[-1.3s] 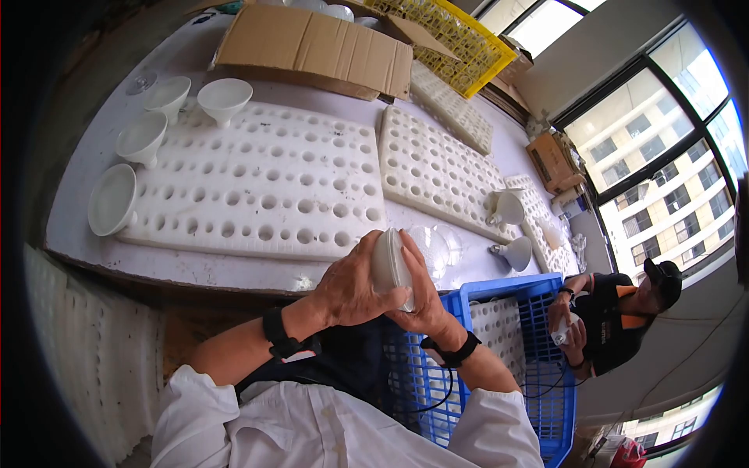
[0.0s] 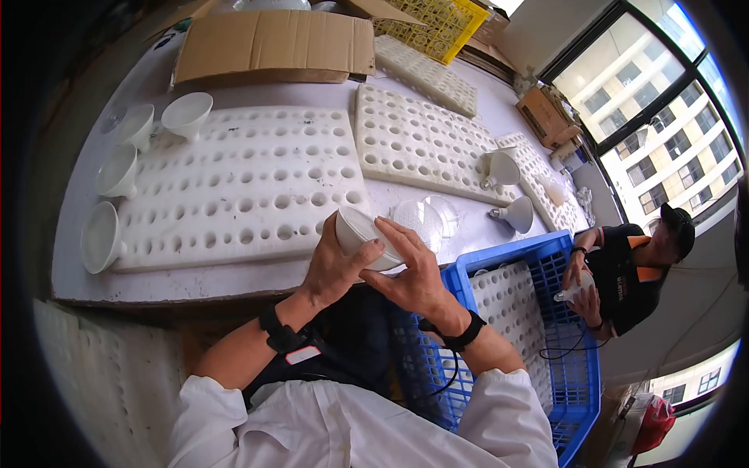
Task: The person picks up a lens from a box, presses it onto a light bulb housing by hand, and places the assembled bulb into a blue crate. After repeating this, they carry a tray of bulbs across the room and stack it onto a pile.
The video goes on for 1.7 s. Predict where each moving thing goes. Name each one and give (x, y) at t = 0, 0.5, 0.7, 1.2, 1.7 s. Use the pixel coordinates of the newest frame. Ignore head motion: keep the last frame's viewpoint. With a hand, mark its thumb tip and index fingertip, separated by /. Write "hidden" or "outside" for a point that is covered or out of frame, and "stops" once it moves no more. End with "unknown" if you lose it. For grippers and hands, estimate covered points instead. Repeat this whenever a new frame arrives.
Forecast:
left hand: (371, 233)/(359, 217) (370, 227)/(372, 222) (383, 248)/(368, 217) (326, 207)/(378, 221) (345, 219)/(368, 218)
right hand: (367, 277)/(377, 220) (373, 281)/(380, 221) (370, 275)/(380, 224) (376, 283)/(394, 207) (374, 275)/(397, 211)

